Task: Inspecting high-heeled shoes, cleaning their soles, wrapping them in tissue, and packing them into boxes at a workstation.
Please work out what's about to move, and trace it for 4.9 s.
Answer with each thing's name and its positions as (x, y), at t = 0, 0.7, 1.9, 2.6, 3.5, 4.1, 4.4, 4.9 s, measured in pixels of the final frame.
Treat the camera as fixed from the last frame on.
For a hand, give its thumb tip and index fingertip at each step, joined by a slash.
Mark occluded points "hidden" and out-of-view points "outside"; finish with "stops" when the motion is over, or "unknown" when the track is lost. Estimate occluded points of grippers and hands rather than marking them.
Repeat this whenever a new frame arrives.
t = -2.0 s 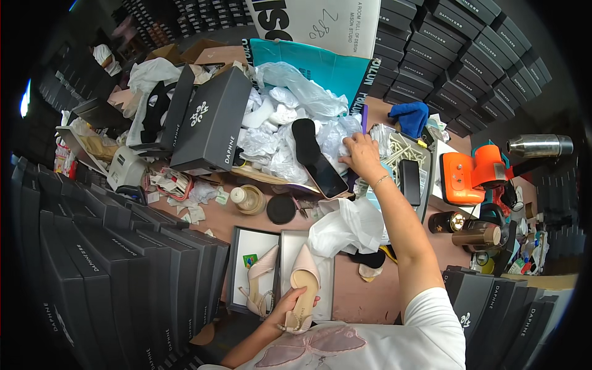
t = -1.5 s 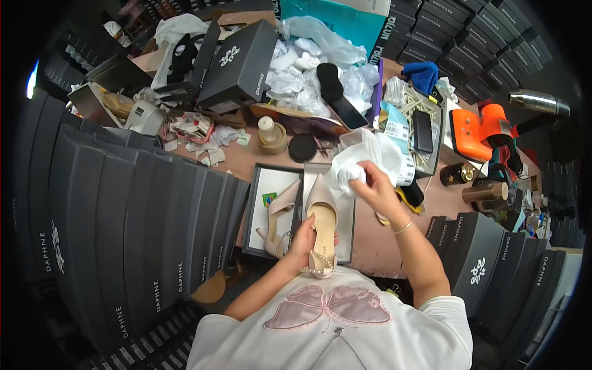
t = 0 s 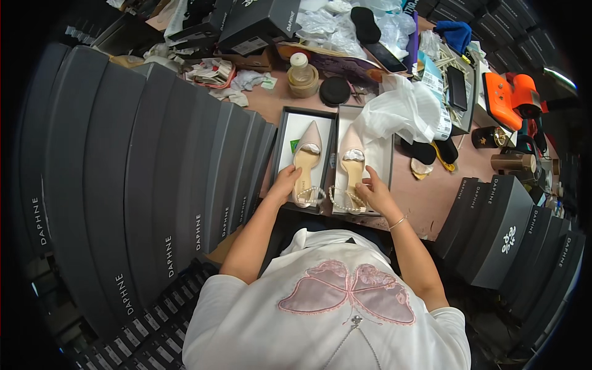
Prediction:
pale pink high-heeled shoe with pearl strap: (351, 168) (397, 180) (360, 161) hidden hidden hidden hidden hidden
pale pink high-heeled shoe with pearl strap: (306, 165) (306, 165) (326, 191) (337, 174) (364, 177) (385, 165) (379, 166) (336, 186)
white foam wrapping sheet: (400, 113) (400, 113) (399, 107) (344, 145) (319, 153) stops
stained white cloth: hidden hidden hidden (408, 124) (392, 148) (427, 123) (437, 112) (432, 123)
small yellow sponge: hidden hidden hidden (409, 111) (402, 136) (438, 119) (449, 106) (364, 158)
left hand: (301, 168)/(304, 167) (328, 175)/(313, 155) (333, 217)/(335, 216) (340, 178)/(345, 187) (372, 190)/(375, 192) (396, 176)/(393, 176) (389, 178)/(387, 176) (330, 182)/(353, 186)
right hand: (357, 183)/(366, 166) (382, 200)/(373, 184) (409, 140)/(438, 119) (347, 201)/(338, 197) (409, 149)/(398, 133) (442, 126)/(435, 125) (452, 113)/(447, 103) (363, 165)/(358, 148)

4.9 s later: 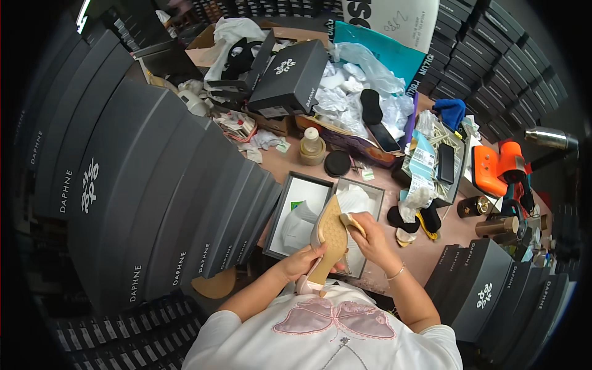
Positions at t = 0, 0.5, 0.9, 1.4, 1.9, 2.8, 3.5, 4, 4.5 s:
pale pink high-heeled shoe with pearl strap: (327, 243) (290, 227) (292, 231) (303, 241) (287, 243) (332, 270) (327, 261) stops
small yellow sponge: (352, 223) (313, 136) (325, 137) (365, 167) (326, 147) (336, 227) hidden hidden (332, 224)
clear plastic bottle with white cap: (312, 142) (310, 146) (315, 143) (324, 152) (310, 142) (315, 143) stops
left hand: (322, 239)/(341, 246) (278, 227)/(315, 236) (277, 224)/(311, 227) (298, 228)/(324, 229) (282, 230)/(306, 227) (318, 238)/(334, 233) (306, 230)/(330, 235) (308, 229)/(331, 231) (308, 230)/(334, 237)
right hand: (351, 229)/(349, 215) (320, 143)/(309, 129) (330, 142)/(323, 121) (355, 161)/(359, 158) (318, 150)/(317, 140) (336, 228)/(330, 208) (323, 267)/(314, 250) (314, 278)/(306, 267) (325, 230)/(322, 218)

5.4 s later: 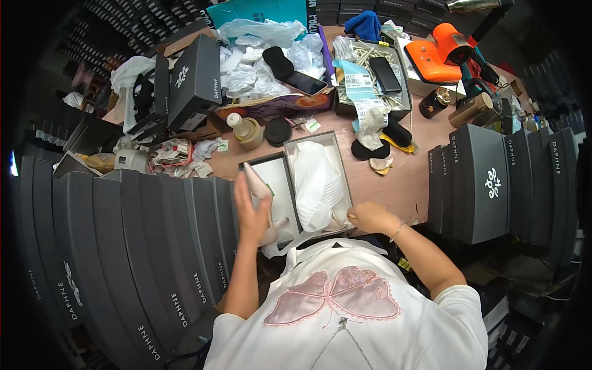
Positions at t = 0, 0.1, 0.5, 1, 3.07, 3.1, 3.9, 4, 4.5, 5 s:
pale pink high-heeled shoe with pearl strap: hidden hidden (321, 211) (351, 181) (311, 228) (310, 227) (307, 228) (304, 219) (269, 214) (250, 183)
pale pink high-heeled shoe with pearl strap: (262, 202) (270, 188) stops
white foam wrapping sheet: (315, 183) (319, 177) (310, 149) (321, 193) (330, 194) stops
small yellow sponge: (351, 216) (338, 215) (334, 209) (402, 211) (330, 161) (336, 160) (310, 174) (322, 160) (287, 132) (243, 128)
left hand: (270, 195)/(242, 174) (316, 208)/(309, 179) (298, 150)/(292, 136) (336, 197)/(338, 186) (286, 207)/(325, 208) (285, 207)/(325, 207) (286, 205)/(322, 212) (279, 203)/(319, 209) (240, 203)/(276, 192) (221, 179)/(254, 159)
right hand: (350, 217)/(351, 219) (338, 220)/(343, 220) (333, 218)/(336, 208) (398, 224)/(382, 210) (320, 165)/(322, 145) (322, 159)/(326, 140) (307, 187)/(308, 180) (313, 162)/(312, 161) (280, 139)/(272, 133) (248, 126)/(229, 118)

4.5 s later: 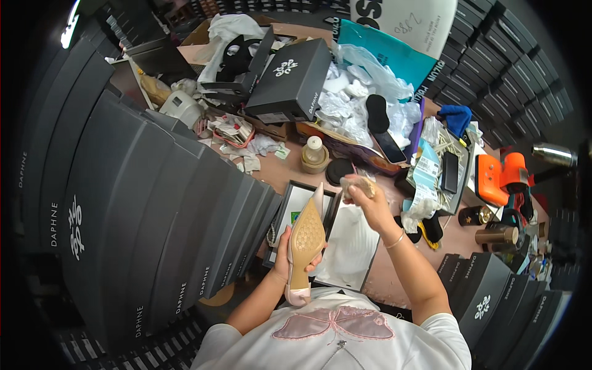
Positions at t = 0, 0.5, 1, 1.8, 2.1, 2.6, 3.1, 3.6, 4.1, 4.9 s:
pale pink high-heeled shoe with pearl strap: (304, 248) (305, 216) (304, 228) (304, 258) (319, 270) (319, 274) (317, 275) (318, 270) (328, 267) (367, 241)
pale pink high-heeled shoe with pearl strap: (316, 199) (316, 199) (316, 199) (316, 199) (316, 199) (316, 199) (316, 199) (316, 199) (316, 199) (306, 218)
small yellow sponge: (359, 187) (318, 157) (383, 154) (338, 238) (335, 276) (328, 256) (321, 245) (339, 260) (377, 215) (377, 186)
clear plastic bottle with white cap: (314, 151) (311, 153) (338, 150) (315, 149) stops
left hand: (284, 225)/(320, 232) (278, 194)/(317, 193) (279, 203)/(319, 206) (290, 235)/(318, 230) (316, 246)/(343, 246) (318, 248)/(344, 249) (315, 244)/(341, 249) (315, 245)/(345, 251) (327, 248)/(354, 250) (296, 232)/(294, 225)
right hand: (350, 190)/(345, 180) (321, 154)/(309, 138) (372, 151)/(382, 140) (331, 237)/(323, 219) (341, 276)/(340, 272) (333, 277)/(338, 276) (333, 255)/(339, 247) (341, 286)/(346, 285) (384, 223)/(385, 217) (361, 270)/(367, 257)

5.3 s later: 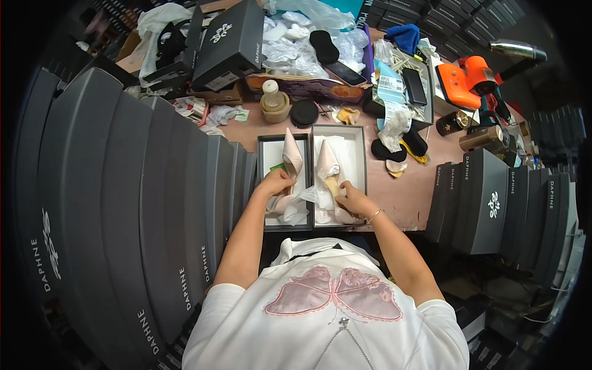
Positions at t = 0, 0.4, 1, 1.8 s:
pale pink high-heeled shoe with pearl strap: (331, 179) (328, 180) (393, 186) (395, 194)
crumpled white tissue wad: (333, 170) (328, 168) (396, 171) (394, 190)
white foam wrapping sheet: (339, 171) (339, 171) (339, 171) (246, 124)
left hand: (296, 181)/(288, 180) (296, 177)/(295, 172) (274, 179)/(268, 167) (243, 165)/(235, 153)
right hand: (335, 197)/(341, 189) (327, 199)/(336, 193) (395, 208)/(394, 196) (326, 207)/(321, 186)

